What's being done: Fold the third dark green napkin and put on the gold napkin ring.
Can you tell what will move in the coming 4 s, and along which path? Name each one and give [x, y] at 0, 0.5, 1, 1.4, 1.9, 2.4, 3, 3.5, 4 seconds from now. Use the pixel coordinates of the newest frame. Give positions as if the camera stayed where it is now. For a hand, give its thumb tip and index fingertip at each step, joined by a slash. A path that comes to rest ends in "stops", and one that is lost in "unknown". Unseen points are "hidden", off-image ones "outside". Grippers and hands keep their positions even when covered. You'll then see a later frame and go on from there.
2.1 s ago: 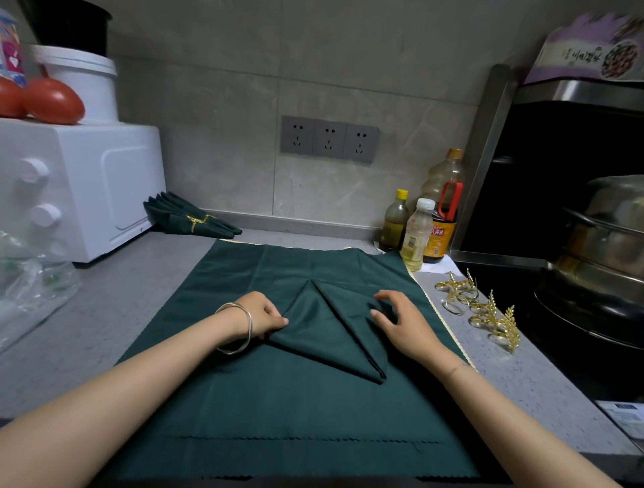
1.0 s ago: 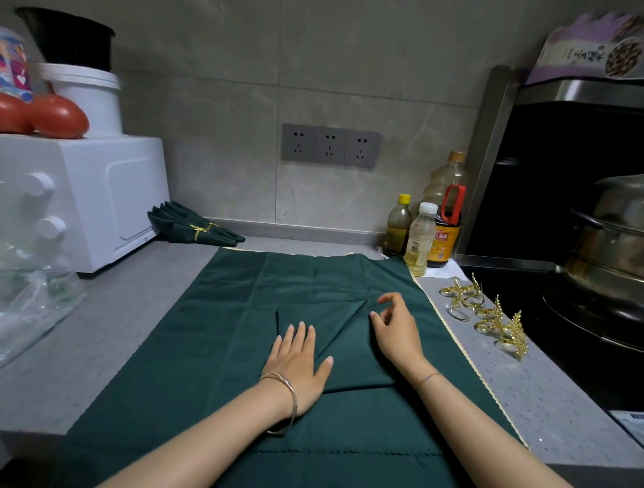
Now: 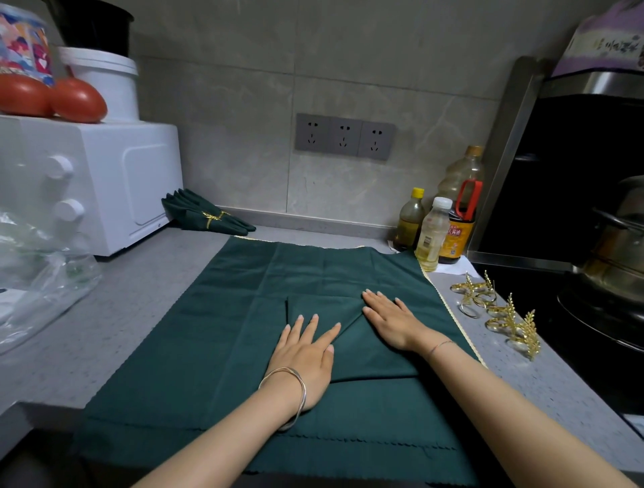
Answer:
dark green cloth napkin: [344, 339] [344, 339] [342, 330] [341, 326] [340, 325] [333, 327] [365, 357] [373, 363] [379, 365]
left hand: [327, 338]/[338, 313] [327, 338]/[337, 315] [325, 338]/[343, 319] [350, 341]/[346, 324] [332, 337]/[343, 322] [315, 293]/[313, 290] [352, 342]/[328, 312] [365, 341]/[364, 314] [364, 342]/[364, 315]
right hand: [364, 308]/[362, 291] [385, 378]/[370, 338] [392, 356]/[382, 342] [380, 328]/[396, 339] [367, 325]/[385, 332] [367, 326]/[381, 325] [370, 319]/[388, 304] [376, 321]/[383, 308] [438, 385]/[417, 363]

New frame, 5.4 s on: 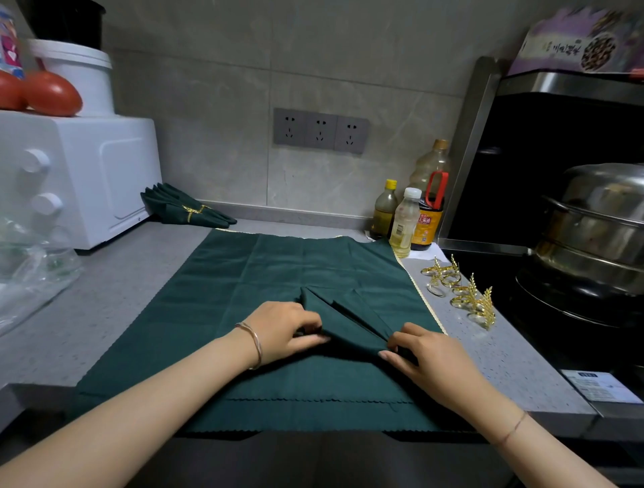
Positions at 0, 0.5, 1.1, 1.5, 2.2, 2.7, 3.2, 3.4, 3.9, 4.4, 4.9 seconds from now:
dark green cloth napkin: [344, 324] [349, 322] [348, 323] [344, 321] [340, 300] [327, 323] [331, 327] [328, 322] [331, 304] [329, 311] [342, 317]
left hand: [331, 335]/[317, 330] [331, 302]/[333, 282] [334, 313]/[345, 297] [333, 311]/[344, 297] [324, 335]/[329, 284] [326, 355]/[326, 314] [329, 351]/[334, 318] [313, 344]/[321, 324] [331, 282]/[295, 287] [334, 284]/[307, 284] [355, 332]/[356, 294]
right hand: [377, 351]/[390, 352] [376, 336]/[373, 318] [371, 337]/[368, 319] [370, 337]/[344, 309] [343, 310]/[337, 317] [332, 317]/[334, 322] [353, 355]/[347, 343] [354, 341]/[349, 333] [353, 326]/[357, 324] [351, 324]/[361, 319] [353, 315]/[376, 310]

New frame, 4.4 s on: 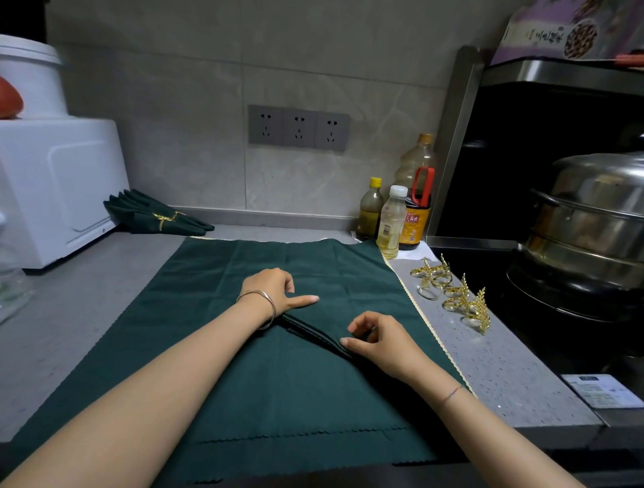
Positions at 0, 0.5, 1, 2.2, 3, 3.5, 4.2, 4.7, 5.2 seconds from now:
dark green cloth napkin: [314, 324] [328, 333] [369, 324] [350, 321] [311, 324] [302, 311] [253, 278] [141, 212] [134, 221]
gold leaf napkin ring: [477, 319] [477, 319] [477, 319] [424, 339] [350, 330] [326, 315] [282, 282] [177, 216] [153, 223]
left hand: [318, 294]/[290, 295] [342, 351]/[343, 305] [381, 324]/[385, 305] [354, 317]/[357, 299] [355, 352]/[358, 313] [326, 324]/[324, 301] [169, 269]/[159, 248] [141, 278]/[136, 258] [142, 278]/[138, 260]
right hand: [338, 338]/[349, 333] [340, 329]/[365, 323] [445, 315]/[448, 319] [418, 346]/[422, 322] [359, 335]/[360, 327] [353, 326]/[357, 325] [270, 302]/[276, 281] [165, 226]/[177, 218] [142, 229]/[157, 217]

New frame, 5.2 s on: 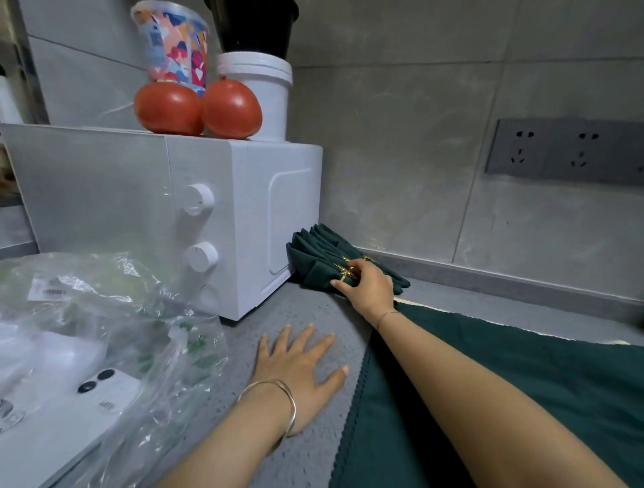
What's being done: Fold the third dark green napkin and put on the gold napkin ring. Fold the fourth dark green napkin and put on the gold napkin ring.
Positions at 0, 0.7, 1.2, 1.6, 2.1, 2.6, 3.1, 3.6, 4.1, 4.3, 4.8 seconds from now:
dark green cloth napkin: [327, 267] [334, 278] stops
dark green cloth napkin: [498, 418] outside outside outside outside hidden outside outside outside stops
left hand: [345, 363]/[335, 327] outside/[528, 449] outside unknown
right hand: [332, 277]/[348, 263] outside/[616, 456] outside unknown

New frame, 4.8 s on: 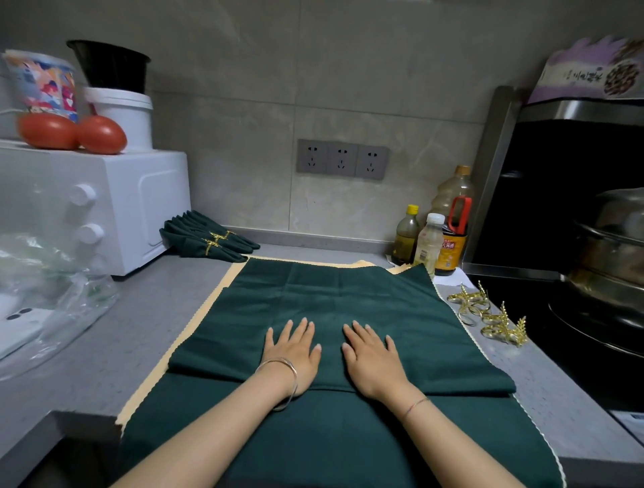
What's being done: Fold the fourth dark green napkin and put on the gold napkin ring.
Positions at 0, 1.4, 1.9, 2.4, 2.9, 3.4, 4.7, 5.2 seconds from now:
left hand: [316, 341]/[310, 317] [253, 331]/[241, 306] [253, 330]/[239, 306] [225, 319]/[225, 303] [243, 360]/[243, 331] [275, 337]/[274, 319] [300, 337]/[283, 312] [328, 336]/[304, 307]
right hand: [346, 340]/[346, 320] [295, 287]/[316, 283] [235, 294]/[240, 280] [295, 316]/[290, 315] [331, 364]/[318, 359] [331, 372]/[319, 366] [332, 295]/[338, 284] [349, 297]/[368, 298]

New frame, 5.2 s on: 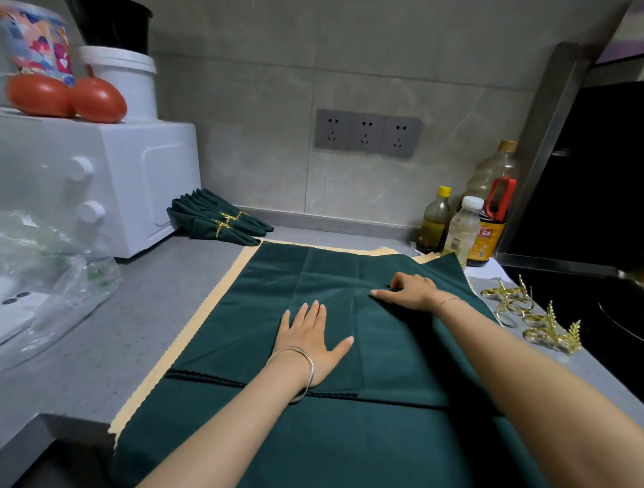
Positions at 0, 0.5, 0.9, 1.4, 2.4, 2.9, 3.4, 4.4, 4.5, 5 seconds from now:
dark green cloth napkin: [359, 347] [367, 351] [367, 352] [365, 352] [363, 349] [363, 349] [363, 349] [360, 344] [362, 344] [344, 336]
left hand: [347, 335]/[321, 300] [346, 333]/[347, 309] [351, 333]/[352, 311] [360, 343]/[365, 320] [367, 349]/[365, 320] [366, 349]/[365, 321] [365, 389]/[358, 350] [383, 454]/[380, 380] stops
right hand: [371, 289]/[392, 291] [446, 303]/[448, 298] [370, 375]/[381, 382] [371, 391]/[375, 390] [376, 321]/[372, 303] [497, 387]/[498, 354] [439, 433]/[407, 379] [524, 395]/[495, 376] [525, 367]/[516, 363] [375, 272]/[382, 264]

